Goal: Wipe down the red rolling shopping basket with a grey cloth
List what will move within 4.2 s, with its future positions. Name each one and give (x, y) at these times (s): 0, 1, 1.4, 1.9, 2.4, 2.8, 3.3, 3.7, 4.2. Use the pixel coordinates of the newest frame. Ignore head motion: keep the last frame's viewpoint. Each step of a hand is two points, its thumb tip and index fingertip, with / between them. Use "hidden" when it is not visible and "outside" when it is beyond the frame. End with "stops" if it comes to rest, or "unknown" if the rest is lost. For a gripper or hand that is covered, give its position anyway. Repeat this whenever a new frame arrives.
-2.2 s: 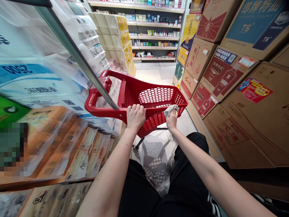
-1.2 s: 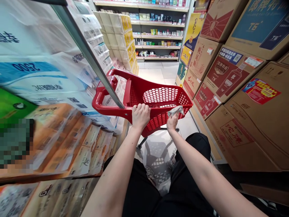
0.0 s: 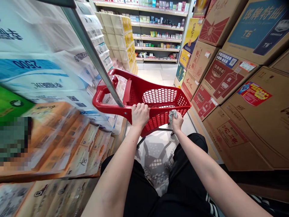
grey cloth: (173, 115) (170, 116) (167, 116) (165, 119) (161, 118) (166, 116) (176, 113) (164, 111) (180, 109)
right hand: (173, 115)/(173, 112) (171, 115)/(170, 114) (168, 116)/(168, 114) (166, 119)/(164, 117) (162, 123)/(159, 121) (168, 116)/(166, 112) (177, 113)/(179, 111) (165, 110)/(166, 109) (180, 108)/(181, 105)

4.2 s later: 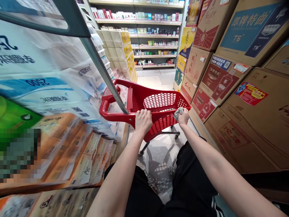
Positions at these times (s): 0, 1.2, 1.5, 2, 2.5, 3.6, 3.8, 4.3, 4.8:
grey cloth: (179, 113) (160, 114) (168, 113) (160, 117) (165, 114) (149, 118) (152, 117) (174, 116) (149, 122)
left hand: (151, 115)/(151, 113) (141, 109)/(137, 110) (142, 109)/(138, 110) (139, 111)/(136, 112) (141, 111)/(138, 112) (138, 111)/(135, 112) stops
right hand: (179, 112)/(180, 109) (161, 111)/(162, 111) (167, 110)/(171, 109) (159, 114)/(162, 112) (166, 112)/(167, 112) (149, 119)/(145, 116) (153, 118)/(149, 115) (175, 114)/(177, 111) (150, 122)/(150, 119)

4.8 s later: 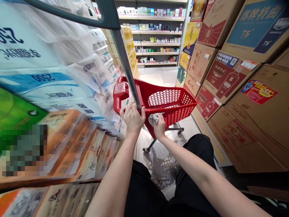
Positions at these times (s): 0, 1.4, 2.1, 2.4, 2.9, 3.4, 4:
grey cloth: (154, 119) (153, 119) (152, 110) (172, 110) (164, 111) (184, 108) (160, 112)
right hand: (155, 119)/(155, 116) (156, 116)/(155, 116) (154, 110)/(152, 104) (171, 107)/(171, 107) (165, 109)/(164, 108) (184, 103)/(184, 103) (161, 108)/(160, 108)

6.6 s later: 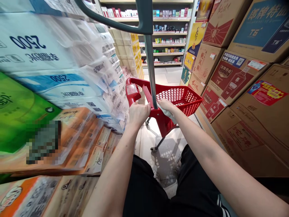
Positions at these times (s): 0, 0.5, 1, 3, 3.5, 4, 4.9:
grey cloth: (166, 111) (165, 108) (166, 121) hidden (165, 115) (171, 111) (175, 106)
left hand: (149, 105)/(145, 112) (148, 104)/(145, 109) (153, 102)/(150, 109) (152, 104)/(150, 110) (156, 103)/(153, 110) (153, 100)/(152, 109) (158, 100)/(157, 108)
right hand: (159, 100)/(159, 105) (154, 115)/(164, 106) (160, 122)/(169, 116) unknown

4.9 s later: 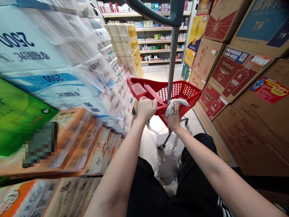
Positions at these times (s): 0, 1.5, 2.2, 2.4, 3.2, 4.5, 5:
grey cloth: (174, 105) (169, 92) (169, 101) (178, 103) (180, 100) hidden (183, 106)
left hand: (156, 100)/(155, 108) (154, 96)/(153, 90) (154, 97)/(153, 91) (155, 97)/(155, 92) (157, 96)/(157, 91) (174, 97)/(172, 96) (174, 97)/(172, 93)
right hand: (164, 113)/(171, 103) (167, 91)/(170, 83) (168, 101)/(169, 93) (178, 101)/(178, 97) (179, 101)/(178, 95) unknown

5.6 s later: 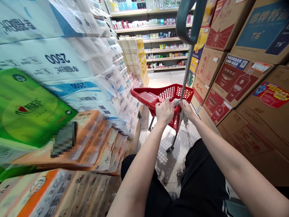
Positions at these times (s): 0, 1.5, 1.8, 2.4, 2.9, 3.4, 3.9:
red rolling shopping basket: (167, 101) (165, 103) (164, 101) (158, 103) stops
grey cloth: (177, 103) (173, 99) (173, 102) (172, 104) (172, 107) (172, 107) (174, 109)
left hand: (174, 102)/(172, 100) (166, 105)/(162, 99) (165, 106)/(164, 100) (147, 101)/(148, 98) (146, 102)/(147, 100) (150, 103)/(150, 98) (150, 102)/(149, 98)
right hand: (180, 102)/(176, 103) (173, 99)/(175, 97) (171, 97)/(170, 99) unknown

